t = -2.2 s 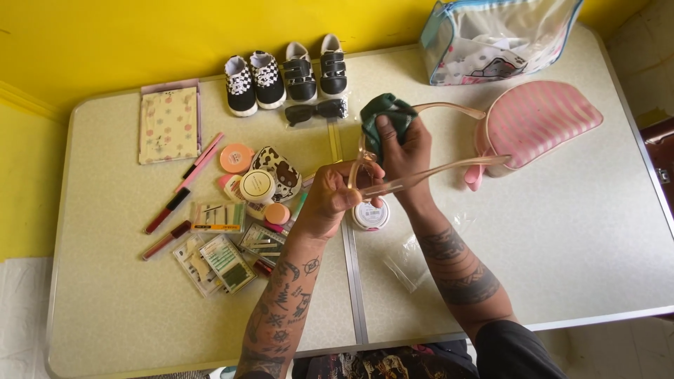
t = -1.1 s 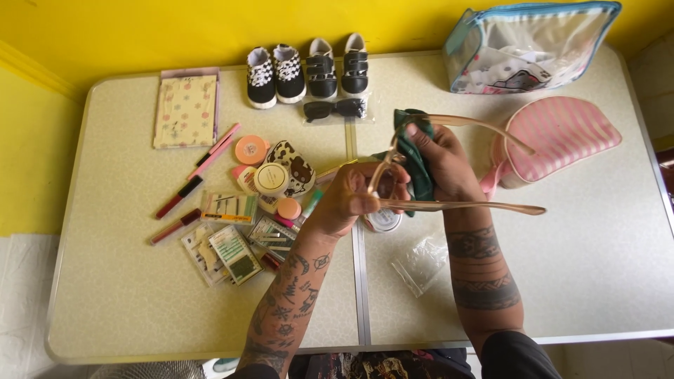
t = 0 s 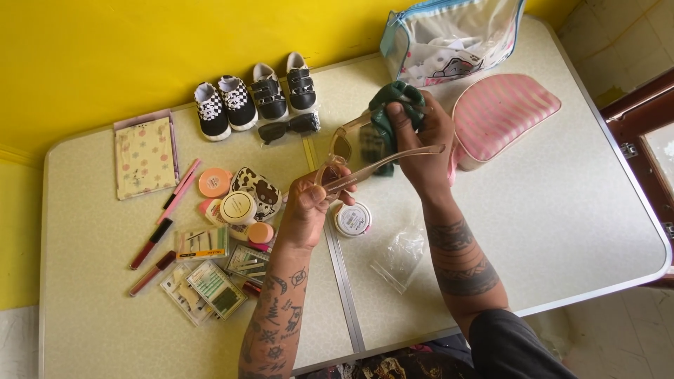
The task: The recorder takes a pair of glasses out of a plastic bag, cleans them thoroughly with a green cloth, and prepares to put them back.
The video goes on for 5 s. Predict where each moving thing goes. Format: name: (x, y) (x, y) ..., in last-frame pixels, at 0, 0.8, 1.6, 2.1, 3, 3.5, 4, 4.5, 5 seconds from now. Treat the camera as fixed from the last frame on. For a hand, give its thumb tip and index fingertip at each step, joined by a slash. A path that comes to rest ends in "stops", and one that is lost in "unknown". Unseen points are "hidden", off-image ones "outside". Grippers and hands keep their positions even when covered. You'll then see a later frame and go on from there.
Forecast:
peach translucent-framed sunglasses: (339, 160) (318, 164) (283, 151) (324, 145) (311, 163) (295, 169) (466, 127) (453, 126) (356, 111)
green plaid cloth: (392, 121) (372, 136) (353, 149) stops
small clear plastic bag: (400, 258) (400, 258) (400, 258) (400, 258) (400, 258) (400, 258) (406, 255) (375, 180) (289, 158)
left hand: (322, 187)/(347, 172) (315, 187)/(334, 177) (329, 184)/(290, 140) (353, 193)/(330, 154) (263, 183)/(291, 153) (250, 171)/(270, 201) (438, 233)/(427, 201) (384, 180)/(377, 159) (293, 165)/(267, 145)
right hand: (392, 104)/(391, 96) (372, 121)/(376, 108) (338, 153)/(348, 113) (326, 173)/(326, 129) (332, 163)/(345, 114) (324, 181)/(322, 166) (488, 128)/(476, 129) (477, 127)/(460, 132) (377, 117)/(353, 130)

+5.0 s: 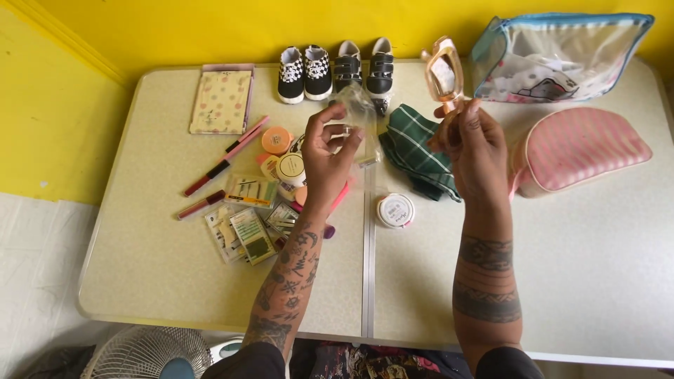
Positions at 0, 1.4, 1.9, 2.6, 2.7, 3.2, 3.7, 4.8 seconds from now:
peach translucent-framed sunglasses: (449, 93) (416, 99) (408, 101) (385, 166) (387, 170) (384, 178) (385, 152) (364, 156)
small clear plastic bag: (358, 126) (381, 161) (339, 142) (332, 164) (345, 168) (374, 182) (383, 154) (364, 152)
left hand: (364, 133)/(346, 106) (395, 191)/(385, 125) (358, 159)/(339, 123) (348, 182)/(344, 141) (358, 186)/(360, 146) (376, 197)/(387, 157) (384, 171)/(376, 130) (354, 132)/(346, 130)
right hand: (470, 103)/(437, 112) (392, 144)/(404, 123) (396, 143)/(397, 124) (395, 188)/(394, 158) (397, 188)/(396, 160) (393, 189)/(391, 160) (405, 134)/(400, 124) (383, 141)/(387, 131)

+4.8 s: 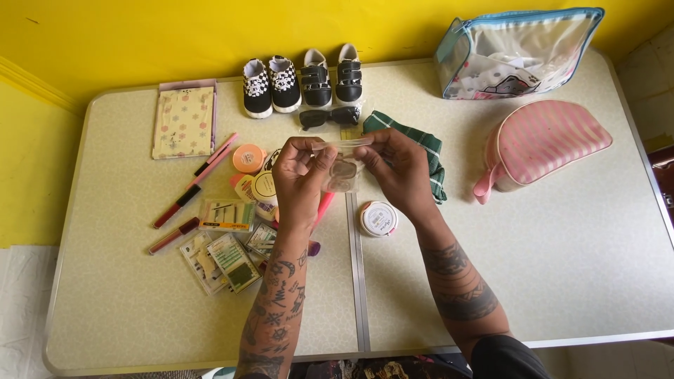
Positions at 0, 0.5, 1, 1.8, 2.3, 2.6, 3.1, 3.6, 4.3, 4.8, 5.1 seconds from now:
peach translucent-framed sunglasses: (341, 172) (348, 176) (356, 175) (321, 162) (345, 190) (359, 184) (385, 175) (385, 164) (385, 147) (377, 95) (323, 125)
green plaid cloth: (413, 142) (413, 142) (413, 142) (399, 129) (277, 157) (333, 148) (447, 113) (409, 134) (414, 128) (362, 139) (349, 156)
small clear plastic bag: (341, 166) (348, 171) (357, 162) (316, 152) (330, 131) (350, 148) (382, 177) (372, 192) (386, 145) (379, 88) (325, 118)
left hand: (329, 149)/(320, 147) (331, 156)/(333, 154) (364, 172)/(360, 160) (318, 145)/(320, 143) (344, 162)/(343, 138) (361, 174)/(341, 131) (384, 177)/(381, 165) (371, 167)/(370, 160) (351, 181)/(353, 176) (361, 166)/(355, 155) (328, 153)/(325, 130)
right hand: (359, 155)/(362, 144) (362, 160)/(366, 155) (402, 126)/(398, 119) (422, 124)/(436, 119) (360, 151)/(361, 137) (362, 154)/(357, 145) (431, 115)/(421, 107) (392, 129)/(387, 124) (474, 104)/(456, 96) (376, 139)/(368, 133) (349, 172)/(348, 158)

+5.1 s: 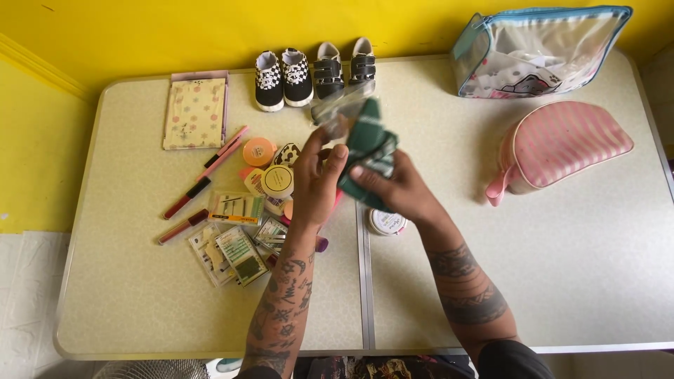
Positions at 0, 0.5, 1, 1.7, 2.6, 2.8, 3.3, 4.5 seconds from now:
peach translucent-framed sunglasses: (337, 118) (325, 138) (321, 151) (384, 219) (342, 157) (356, 157) (420, 87) (410, 149)
green plaid cloth: (369, 153) (356, 175) (384, 182) (364, 163) (398, 166) (415, 149) (390, 135) (446, 129)
small clear plastic bag: (339, 112) (329, 127) (316, 147) (384, 219) (337, 157) (350, 158) (420, 87) (405, 154)
left hand: (341, 148)/(339, 123) (320, 141)/(336, 147) (291, 136)/(296, 124) (344, 155)/(348, 144) (314, 147)/(309, 130) (337, 163)/(334, 148) (372, 161)/(370, 155) (377, 160)/(379, 158)
right hand: (361, 167)/(360, 153) (351, 190)/(345, 176) (383, 188)/(380, 185) (359, 182)/(355, 169) (392, 176)/(391, 170) (405, 157)/(405, 152) (398, 137)/(380, 135) (456, 112)/(440, 110)

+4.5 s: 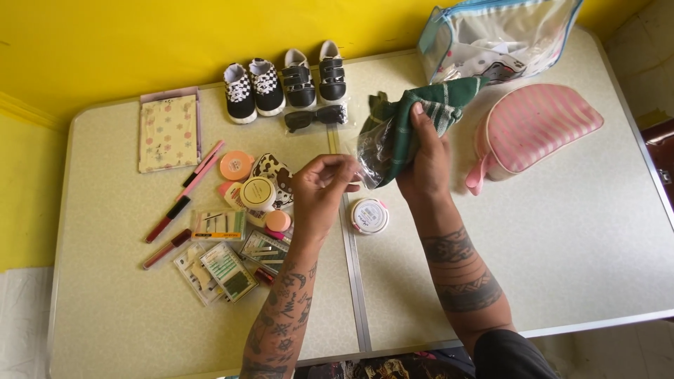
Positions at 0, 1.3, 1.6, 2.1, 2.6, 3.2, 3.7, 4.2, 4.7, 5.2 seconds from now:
peach translucent-framed sunglasses: (379, 147) (356, 164) (366, 142) (372, 161) (355, 167) (356, 160) (416, 130) (375, 157) (381, 99) (357, 176)
green plaid cloth: (411, 124) (386, 132) (430, 122) (403, 123) (383, 137) (392, 134) (457, 119) (411, 130) (369, 136) (389, 133)
small clear plastic bag: (375, 153) (352, 167) (364, 144) (368, 166) (351, 171) (352, 163) (409, 135) (371, 161) (381, 96) (352, 177)
left hand: (348, 162)/(351, 160) (351, 180)/(349, 168) (347, 172)/(342, 164) (372, 172)/(367, 170) (361, 173)/(356, 169) (360, 175)/(353, 163) (312, 157)/(322, 153) (358, 175)/(357, 168) (351, 167)/(349, 162) (361, 172)/(359, 166)
right hand: (418, 107)/(403, 106) (410, 118)/(396, 114) (455, 106)/(427, 95) (408, 110)/(401, 110) (392, 125)/(383, 121) (407, 120)/(389, 116) (476, 95)/(452, 85) (429, 110)/(419, 108) (367, 136)/(357, 134) (394, 123)/(383, 121)

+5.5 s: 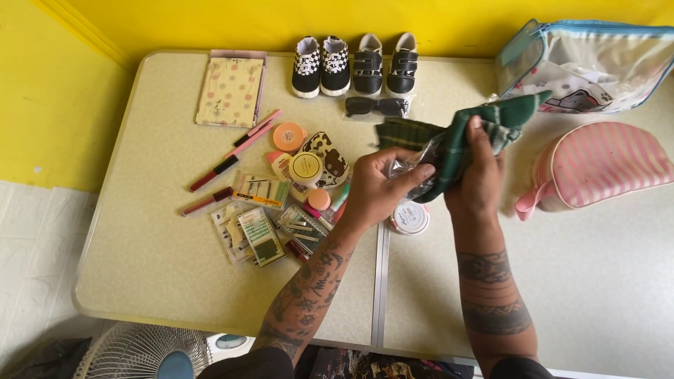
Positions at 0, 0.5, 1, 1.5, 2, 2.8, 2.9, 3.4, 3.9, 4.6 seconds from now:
peach translucent-framed sunglasses: (421, 171) (411, 162) (441, 151) (446, 159) (402, 200) (367, 128) (362, 133) (348, 138) (360, 141) (378, 142)
green plaid cloth: (461, 139) (454, 141) (493, 133) (493, 134) (441, 134) (402, 172) (400, 172) (440, 166) (432, 137) (435, 163)
small clear plastic bag: (417, 171) (408, 163) (436, 153) (440, 164) (402, 205) (367, 125) (360, 131) (353, 143) (360, 143) (378, 146)
left hand: (426, 171)/(424, 162) (419, 165)/(417, 160) (424, 168)/(420, 164) (438, 177)/(435, 171) (420, 170)/(417, 162) (384, 162)/(385, 144) (379, 164)/(384, 143) (359, 143)/(356, 128) (378, 150)/(373, 141) (394, 149)/(390, 130)
right hand: (475, 122)/(469, 122) (464, 126)/(456, 123) (524, 113)/(503, 109) (513, 113)/(493, 111) (453, 130)/(433, 124) (391, 179)/(392, 162) (389, 183)/(391, 167) (432, 166)/(436, 155) (434, 138)/(425, 129) (421, 178)/(429, 154)

